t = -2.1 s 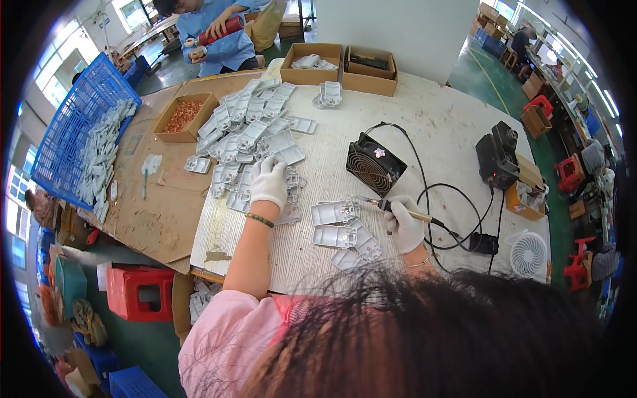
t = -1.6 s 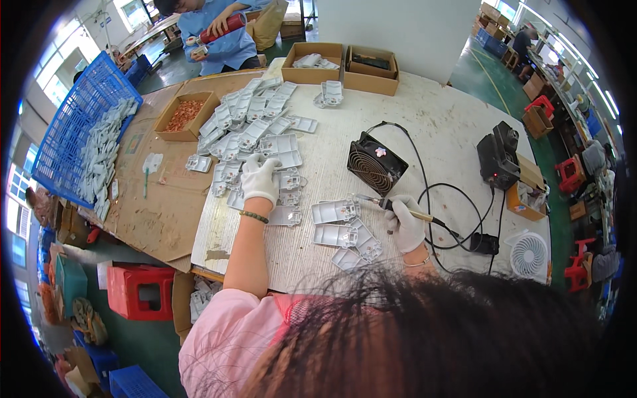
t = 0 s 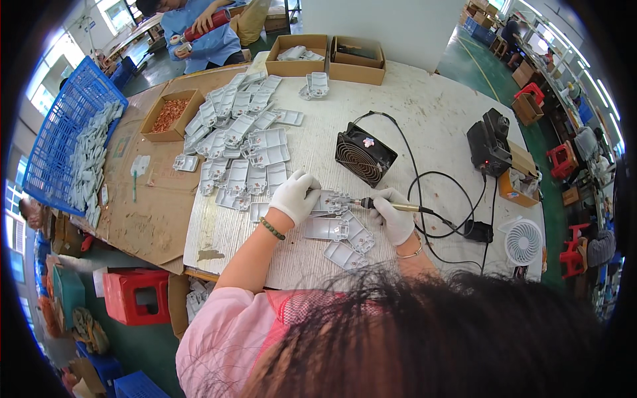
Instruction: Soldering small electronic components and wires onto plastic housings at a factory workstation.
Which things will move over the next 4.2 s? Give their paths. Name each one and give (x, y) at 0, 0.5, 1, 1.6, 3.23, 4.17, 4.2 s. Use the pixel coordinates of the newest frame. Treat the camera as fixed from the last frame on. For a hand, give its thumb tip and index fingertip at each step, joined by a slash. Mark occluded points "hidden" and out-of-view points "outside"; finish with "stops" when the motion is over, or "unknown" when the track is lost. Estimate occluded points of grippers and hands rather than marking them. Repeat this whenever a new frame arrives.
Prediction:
soldering iron: (383, 205) (386, 204) (383, 206) (393, 199) (402, 199) stops
gray plastic housing: (326, 201) (328, 201) (332, 200) (327, 175) stops
gray plastic housing: hidden hidden hidden (270, 180) (295, 165) (300, 179) (301, 179)
left hand: (317, 191)/(315, 189) (317, 190)/(315, 189) (314, 190)/(313, 189) (260, 164)/(256, 155) (295, 165)/(292, 173) (294, 169)/(296, 152) (295, 169)/(296, 152)
right hand: (379, 198)/(375, 202) (379, 199)/(376, 203) (370, 203)/(367, 205) (381, 192)/(377, 193) (395, 189)/(388, 192) stops

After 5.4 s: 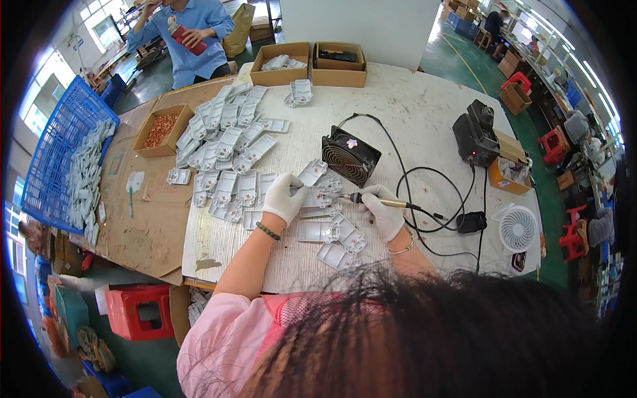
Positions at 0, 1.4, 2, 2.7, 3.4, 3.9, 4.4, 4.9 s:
soldering iron: (376, 201) (371, 203) (389, 197) (390, 191) (392, 187) stops
gray plastic housing: (313, 173) (313, 173) (313, 173) (313, 173) (316, 181) (316, 190) (299, 199) (271, 226)
gray plastic housing: (315, 198) (316, 199) (320, 183) (324, 183) (325, 184) (326, 191) (316, 194) (293, 217)
gray plastic housing: (318, 210) (318, 210) (318, 210) (318, 210) (320, 207) (323, 222) hidden hidden
gray plastic housing: (317, 232) (317, 232) (317, 232) (317, 232) (317, 232) (321, 235) (318, 232) (302, 240)
gray plastic housing: (337, 258) (337, 258) (337, 258) (337, 258) (337, 258) (337, 258) (336, 252) (317, 256)
left hand: (304, 188)/(298, 186) (304, 188)/(299, 188) (295, 180)/(292, 174) (249, 208)/(242, 192) (325, 222)/(325, 176) (329, 242)/(338, 203) (327, 239)/(327, 209) (305, 246)/(302, 230)
right hand: (365, 196)/(363, 196) (361, 199)/(359, 201) (378, 188)/(372, 190) (379, 181)/(374, 184) (389, 176)/(385, 180) stops

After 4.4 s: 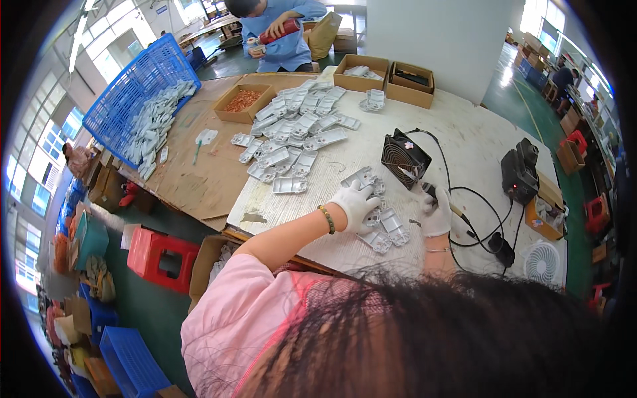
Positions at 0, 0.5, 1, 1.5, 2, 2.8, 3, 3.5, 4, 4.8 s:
gray plastic housing: (356, 178) (328, 194) (286, 212) (215, 219) hidden hidden hidden hidden hidden hidden
gray plastic housing: (370, 185) (345, 200) (303, 210) hidden hidden hidden hidden hidden hidden hidden
gray plastic housing: (363, 216) (348, 219) (310, 232) hidden hidden hidden hidden hidden hidden hidden
gray plastic housing: (374, 239) (356, 238) (321, 244) hidden hidden hidden hidden hidden hidden hidden
gray plastic housing: (393, 228) (393, 228) (393, 228) (393, 228) (393, 228) (296, 240) (238, 256) hidden hidden hidden
gray plastic housing: (374, 99) (374, 99) (374, 99) (374, 99) (374, 99) (374, 99) (374, 99) (374, 99) (376, 99) (352, 133)
left hand: (368, 229)/(376, 202) (347, 230)/(349, 215) (310, 238)/(312, 226) (242, 234)/(233, 225) (272, 219)/(270, 219) (304, 243)/(293, 235) (247, 250)/(235, 247) (326, 182)/(325, 163) (381, 126)/(381, 104) (356, 153)/(354, 148)
right hand: (440, 187)/(436, 191) (440, 187)/(436, 192) (441, 189)/(437, 193) (440, 186)/(436, 190) (438, 191)/(433, 192) (436, 191)/(433, 195) (434, 191)/(429, 192) (432, 192)/(427, 193) stops

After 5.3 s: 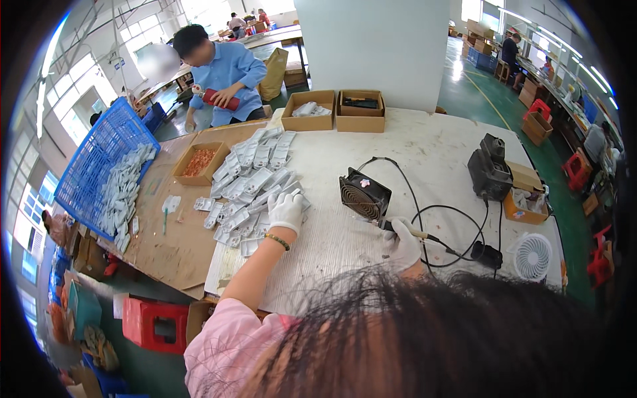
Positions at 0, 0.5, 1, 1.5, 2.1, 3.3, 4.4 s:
gray plastic housing: (296, 199) (303, 207) (340, 229) stops
gray plastic housing: hidden (292, 198) (292, 198) (292, 198) (292, 198) (294, 196) (345, 228)
left hand: (305, 211)/(300, 201) (317, 216)/(317, 211) (334, 221)/(333, 216) (335, 222)/(330, 219) (335, 222)/(329, 219) (298, 206)/(295, 192) (333, 221)/(329, 219)

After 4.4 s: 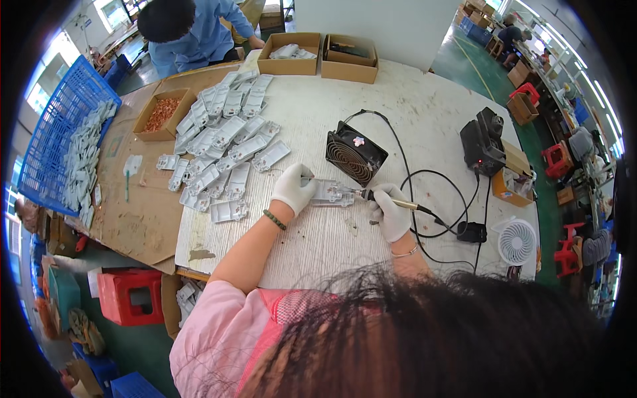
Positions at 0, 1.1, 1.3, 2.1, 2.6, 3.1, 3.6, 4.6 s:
gray plastic housing: (327, 189) (329, 191) (330, 191) (340, 219) stops
gray plastic housing: (272, 156) (272, 156) (272, 156) (274, 155) (320, 169) (328, 186) stops
left hand: (314, 179)/(309, 177) (315, 181)/(310, 177) (316, 181)/(310, 177) (286, 164)/(281, 158) (303, 175)/(306, 169) (322, 197)/(317, 191) stops

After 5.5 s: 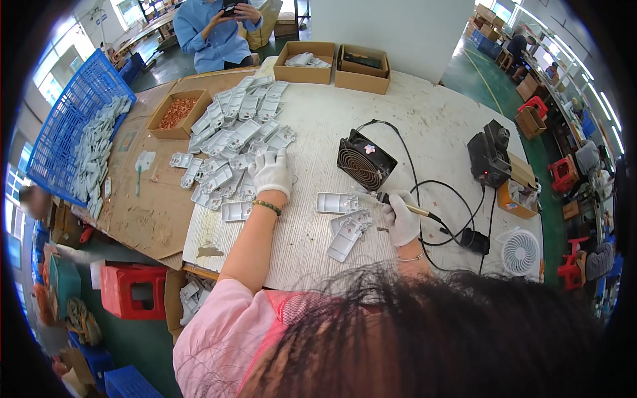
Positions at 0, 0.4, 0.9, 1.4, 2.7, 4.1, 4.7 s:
gray plastic housing: (279, 141) (275, 140) (300, 161) (315, 171) (317, 185) (336, 200) (338, 200)
left hand: (289, 167)/(280, 150) (284, 160)/(276, 150) (298, 165)/(294, 151) (314, 172)/(318, 158) (321, 179)/(323, 176) (328, 191)/(329, 188) (329, 191)/(331, 188)
right hand: (393, 195)/(390, 197) (395, 195)/(389, 197) (392, 195)/(389, 198) (395, 195)/(391, 197) (395, 196)/(390, 197) (386, 201)/(383, 203) (384, 202)/(380, 206)

